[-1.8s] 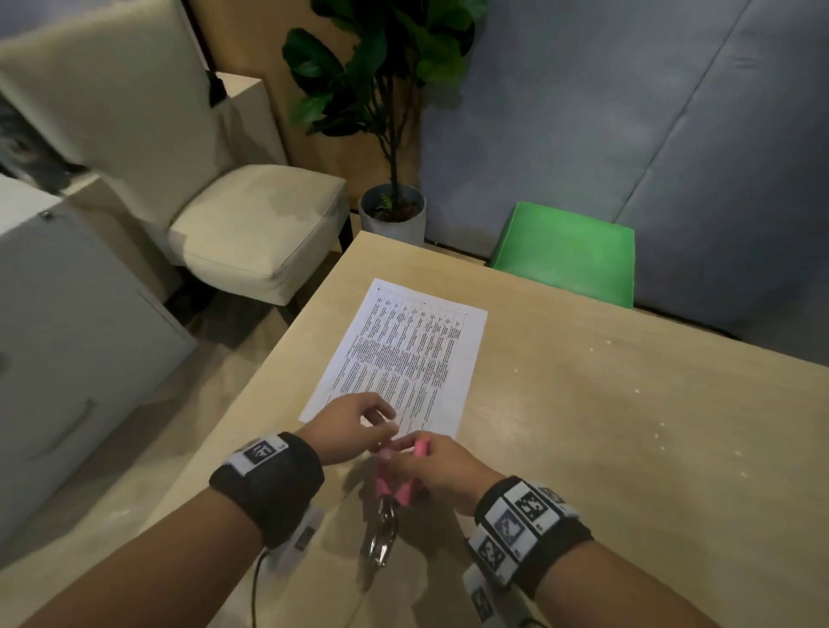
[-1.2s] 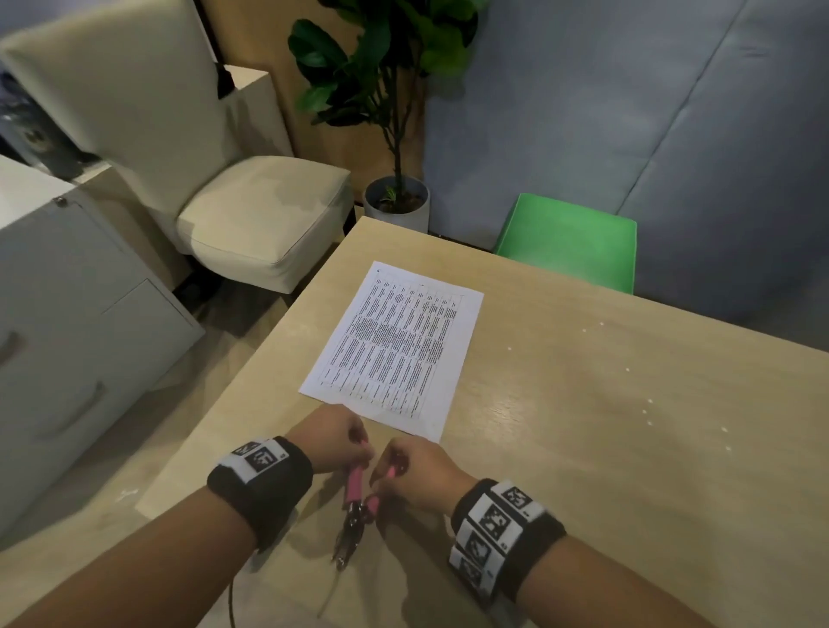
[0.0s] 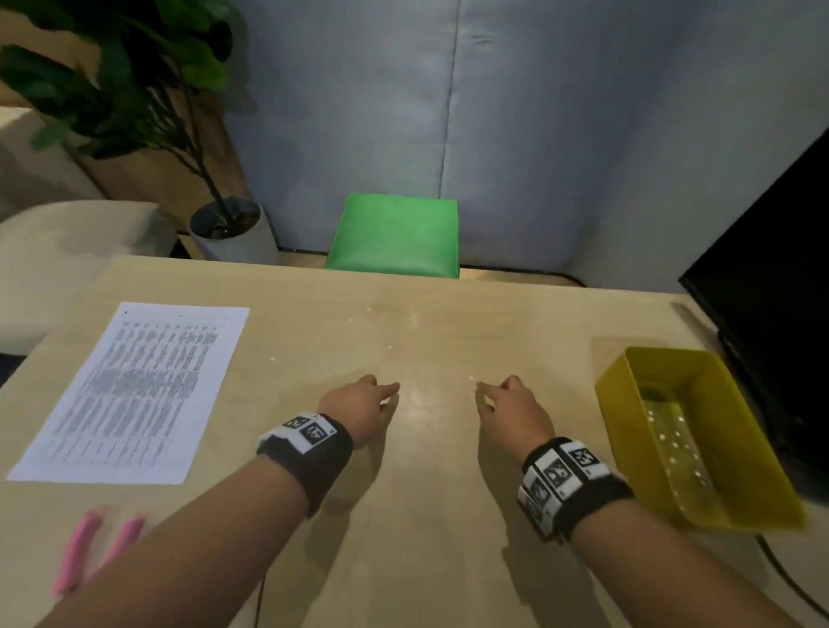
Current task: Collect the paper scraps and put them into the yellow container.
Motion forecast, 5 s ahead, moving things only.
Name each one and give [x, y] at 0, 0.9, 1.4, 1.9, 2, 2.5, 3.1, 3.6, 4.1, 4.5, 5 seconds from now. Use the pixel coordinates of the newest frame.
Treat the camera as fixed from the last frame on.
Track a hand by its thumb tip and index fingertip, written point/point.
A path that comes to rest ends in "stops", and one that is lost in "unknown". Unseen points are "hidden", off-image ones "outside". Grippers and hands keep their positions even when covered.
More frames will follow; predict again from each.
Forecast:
left hand: [397, 394]/[403, 378] [411, 399]/[407, 401] [522, 347]/[511, 346] [702, 416]/[692, 417] [694, 417]/[687, 421] [683, 413]/[666, 414] [667, 422]/[678, 411] [505, 353]/[508, 340] [387, 374]/[393, 369] [402, 386]/[407, 387] [399, 389]/[397, 398]
right hand: [487, 402]/[475, 386] [483, 406]/[471, 412] [560, 362]/[557, 367] [710, 435]/[710, 433] [712, 442]/[704, 441] [706, 450]/[701, 443] [708, 445]/[692, 434] [558, 367]/[545, 361] [486, 391]/[467, 378] [486, 391]/[478, 390] [481, 399]/[480, 396]

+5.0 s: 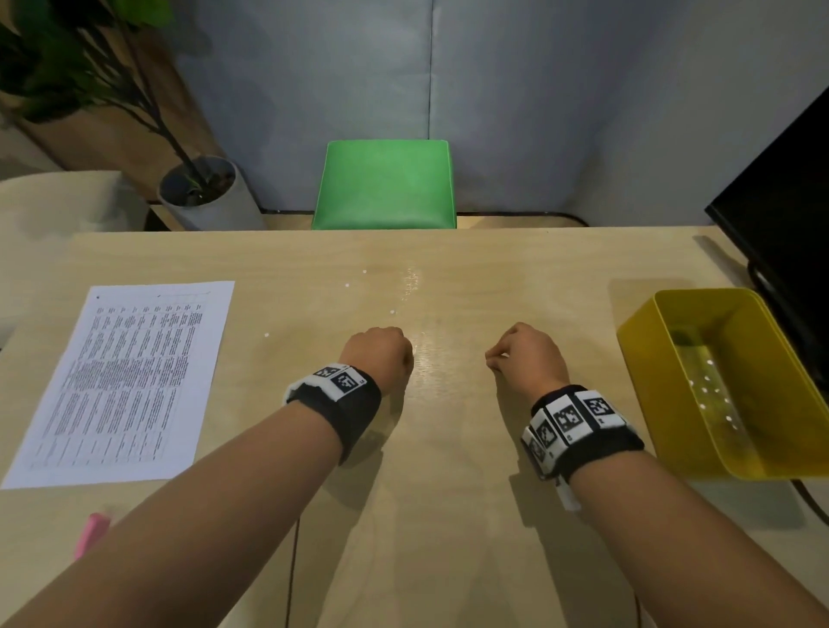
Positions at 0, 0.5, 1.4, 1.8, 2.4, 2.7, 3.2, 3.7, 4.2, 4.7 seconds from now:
left hand: [406, 356]/[404, 365] [401, 352]/[405, 357] [408, 360]/[406, 360] [532, 291]/[532, 295] [727, 355]/[730, 368] [716, 363]/[719, 362] [707, 359]/[714, 366] [654, 316]/[656, 300] [383, 312]/[393, 299] [376, 343]/[392, 309]
right hand: [494, 358]/[492, 355] [504, 349]/[497, 355] [504, 347]/[498, 353] [558, 317]/[552, 319] [761, 382]/[758, 381] [762, 396]/[753, 392] [766, 396]/[751, 384] [677, 325]/[664, 321] [460, 336]/[449, 329] [416, 341]/[411, 336]

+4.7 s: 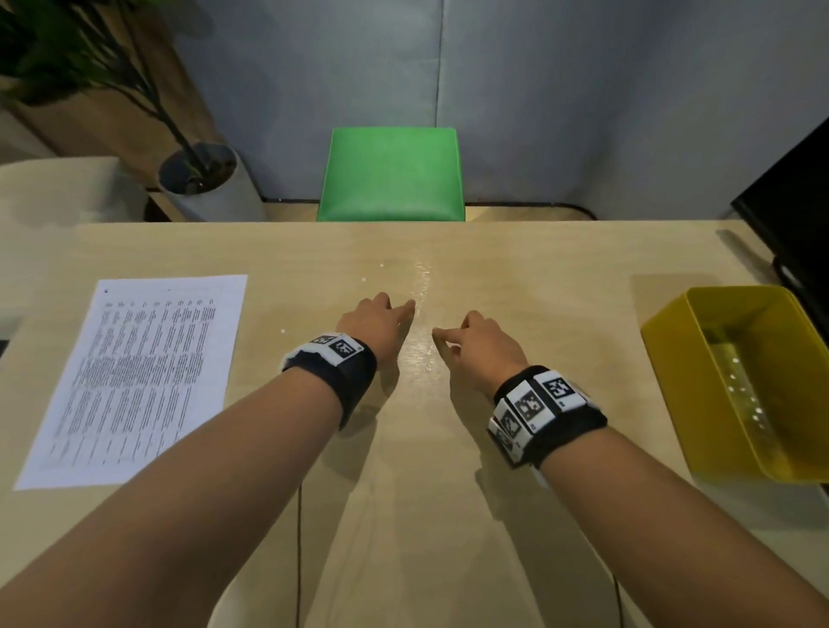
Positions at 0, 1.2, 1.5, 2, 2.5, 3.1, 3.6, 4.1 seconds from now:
left hand: [396, 339]/[411, 305] [403, 317]/[402, 319] [403, 321]/[404, 323] [406, 322]/[405, 323] [422, 317]/[425, 318] [691, 299]/[688, 306] [758, 357]/[761, 357] [741, 336]/[740, 333]
right hand: [439, 338]/[432, 333] [465, 338]/[456, 340] [459, 348]/[448, 352] [465, 347]/[457, 340] [481, 344]/[478, 345] [707, 316]/[696, 319] [815, 378]/[795, 371] [798, 365]/[775, 359]

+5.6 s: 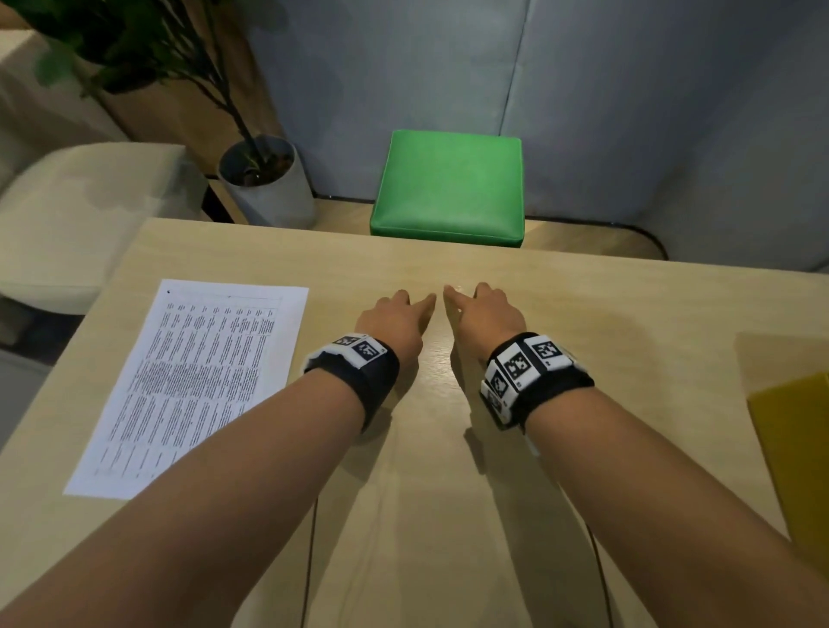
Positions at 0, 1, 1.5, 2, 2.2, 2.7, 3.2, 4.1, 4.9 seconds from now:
left hand: [411, 332]/[433, 291] [416, 332]/[417, 333] [410, 331]/[414, 330] [440, 308]/[436, 309] [405, 333]/[411, 312] [404, 364]/[408, 352] [427, 356]/[419, 357] [788, 392]/[750, 383] outside
right hand: [467, 315]/[448, 282] [495, 340]/[481, 342] [517, 351]/[506, 351] [600, 345]/[589, 351] [632, 357]/[621, 363] [594, 371]/[585, 377] [593, 380]/[581, 384] outside outside

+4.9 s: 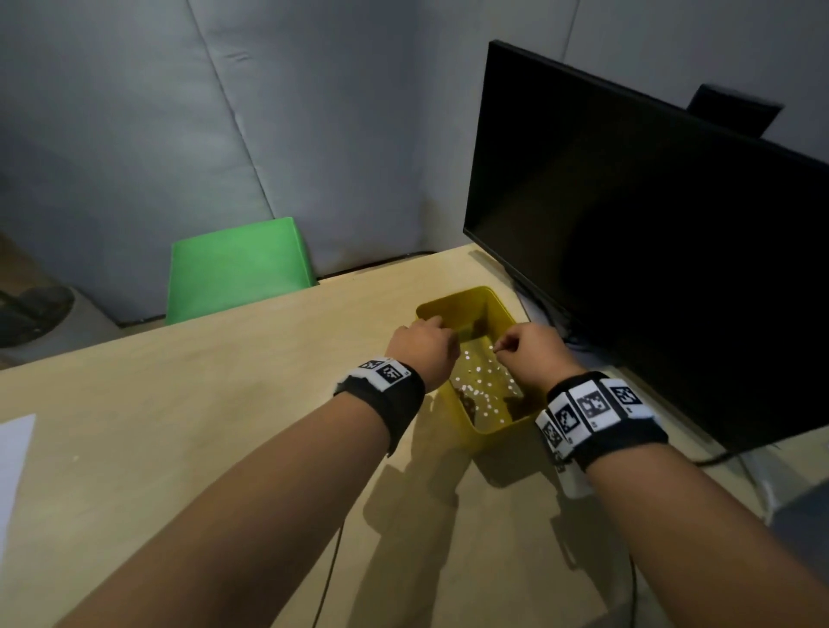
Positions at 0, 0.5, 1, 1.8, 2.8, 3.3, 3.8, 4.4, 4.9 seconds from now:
left hand: [458, 343]/[453, 341] [295, 363]/[300, 350] [57, 476]/[69, 436] [69, 487]/[76, 481] [68, 511]/[78, 507] [57, 493]/[71, 492] [214, 371]/[224, 374] [435, 338]/[449, 347] [428, 357]/[448, 359]
right hand: [500, 352]/[491, 350] [367, 338]/[355, 342] [214, 416]/[207, 417] [210, 466]/[205, 456] [220, 481]/[211, 455] [219, 474]/[214, 462] [282, 418]/[279, 413] [460, 414]/[472, 406] [453, 419]/[453, 406]

